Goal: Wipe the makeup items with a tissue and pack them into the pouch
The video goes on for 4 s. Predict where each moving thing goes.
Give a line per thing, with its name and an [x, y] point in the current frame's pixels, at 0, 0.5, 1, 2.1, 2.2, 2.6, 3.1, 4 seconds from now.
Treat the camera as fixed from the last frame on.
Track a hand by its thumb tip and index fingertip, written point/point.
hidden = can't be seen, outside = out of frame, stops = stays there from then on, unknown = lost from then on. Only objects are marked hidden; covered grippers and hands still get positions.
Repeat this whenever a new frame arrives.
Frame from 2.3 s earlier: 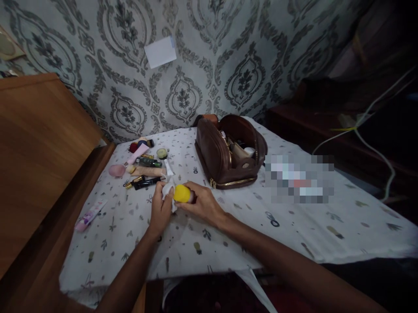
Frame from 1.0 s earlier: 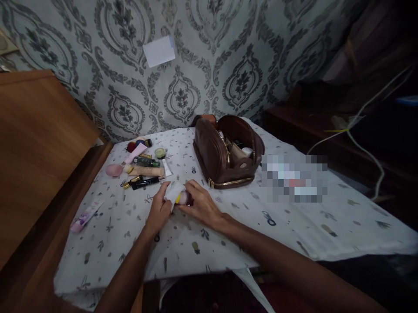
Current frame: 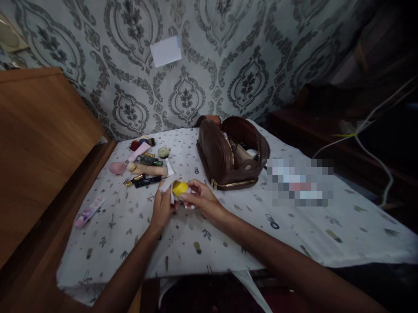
small jar with yellow lid: [182, 190] [187, 182] [185, 188] [193, 180] [190, 180] [184, 190] [198, 181] [244, 143]
white tissue: [168, 188] [181, 193] [170, 197] [180, 197] [176, 196] [163, 186] [177, 201] [235, 178]
left hand: [171, 185]/[175, 181] [174, 196]/[179, 186] [169, 198]/[175, 192] [187, 199]/[185, 207] [185, 197]/[186, 201] [170, 186]/[172, 181] [183, 197]/[184, 195] [219, 168]/[228, 173]
right hand: [180, 196]/[186, 189] [186, 186]/[184, 179] [187, 185]/[183, 182] [185, 186]/[193, 174] [185, 187]/[192, 174] [182, 191]/[184, 181] [195, 189]/[199, 174] [242, 149]/[239, 140]

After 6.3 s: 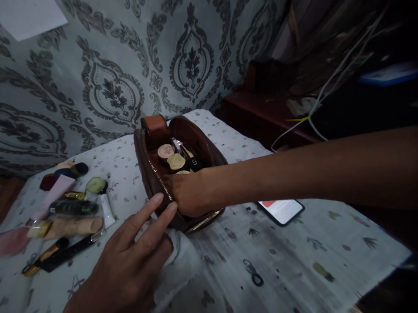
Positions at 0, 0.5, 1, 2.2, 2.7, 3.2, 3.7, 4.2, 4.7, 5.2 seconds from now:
white tissue: [180, 265] [178, 270] [78, 258] hidden hidden hidden [147, 292] [147, 294] [148, 289] [131, 287]
left hand: [144, 249]/[167, 248] [146, 246]/[166, 252] [106, 241]/[99, 218] unknown

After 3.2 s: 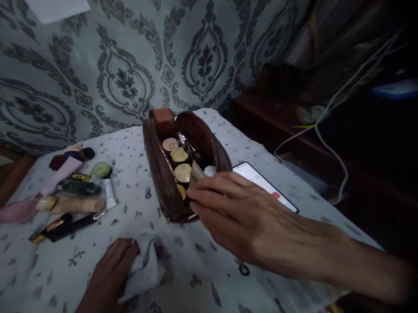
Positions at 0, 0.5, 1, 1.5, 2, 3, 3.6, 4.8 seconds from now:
white tissue: hidden [142, 266] [142, 268] [143, 265] [128, 261] [73, 257] [93, 273] [59, 265]
pink and silver lipstick: [142, 253] [142, 253] [142, 253] [142, 253] [142, 253] [111, 235] [122, 235] [103, 267]
right hand: [202, 213]/[195, 216] [187, 197]/[177, 186] [180, 185]/[177, 183] [181, 184]/[182, 183] [177, 168]/[181, 165] [101, 259]/[125, 236] [96, 274]/[115, 217] outside/[87, 273]

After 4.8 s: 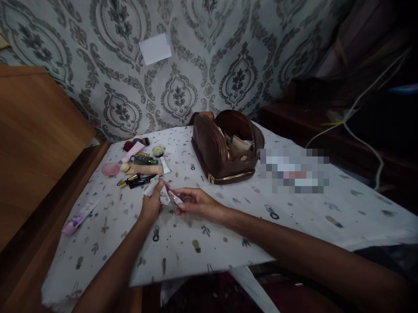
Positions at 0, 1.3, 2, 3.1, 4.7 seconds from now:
white tissue: [152, 187] [166, 200] [164, 202] [164, 205] [154, 192]
left hand: [162, 179]/[167, 187] [171, 186]/[173, 180] [162, 181]/[167, 189] [164, 179]/[168, 188] [154, 180]/[153, 180]

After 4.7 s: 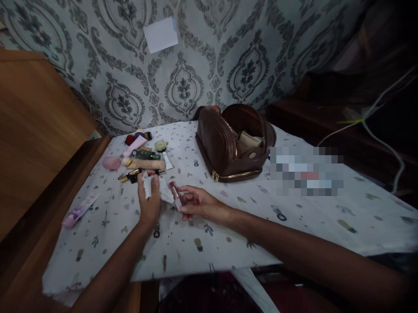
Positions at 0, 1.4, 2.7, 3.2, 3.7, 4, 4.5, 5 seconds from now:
white tissue: [155, 188] [172, 198] [174, 199] [167, 199] [220, 202] [244, 186] [244, 193] [240, 197]
pink and silver lipstick: [176, 196] [182, 187] [187, 188] [183, 194] [251, 151] [282, 113] [250, 143] hidden
left hand: [156, 176]/[155, 176] [174, 186]/[175, 183] [174, 188]/[176, 183] [166, 183]/[168, 185] [225, 184]/[229, 167] [229, 185]/[241, 158] [222, 191]/[245, 165] [217, 195]/[242, 166]
right hand: [179, 211]/[173, 193] [186, 194]/[181, 187] [188, 185]/[182, 192] [185, 194]/[184, 193] [267, 142]/[248, 136] [289, 110]/[295, 107] [247, 147]/[243, 147] [264, 157]/[248, 158]

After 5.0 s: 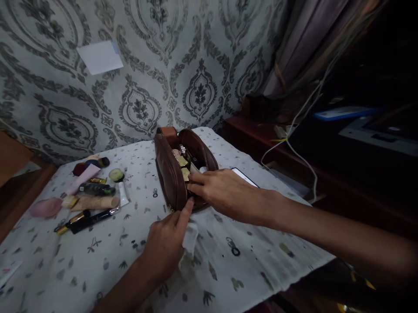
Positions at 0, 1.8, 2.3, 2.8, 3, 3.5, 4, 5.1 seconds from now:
white tissue: [189, 239] [97, 308] hidden hidden hidden hidden hidden [109, 250]
pale pink cosmetic tube: [83, 178] [83, 178] [83, 178] [83, 178] [83, 178] [83, 182] [82, 186] [116, 256]
left hand: [168, 240]/[192, 200] outside/[101, 303] outside [61, 275]/[68, 273] [54, 208]/[59, 202] unknown

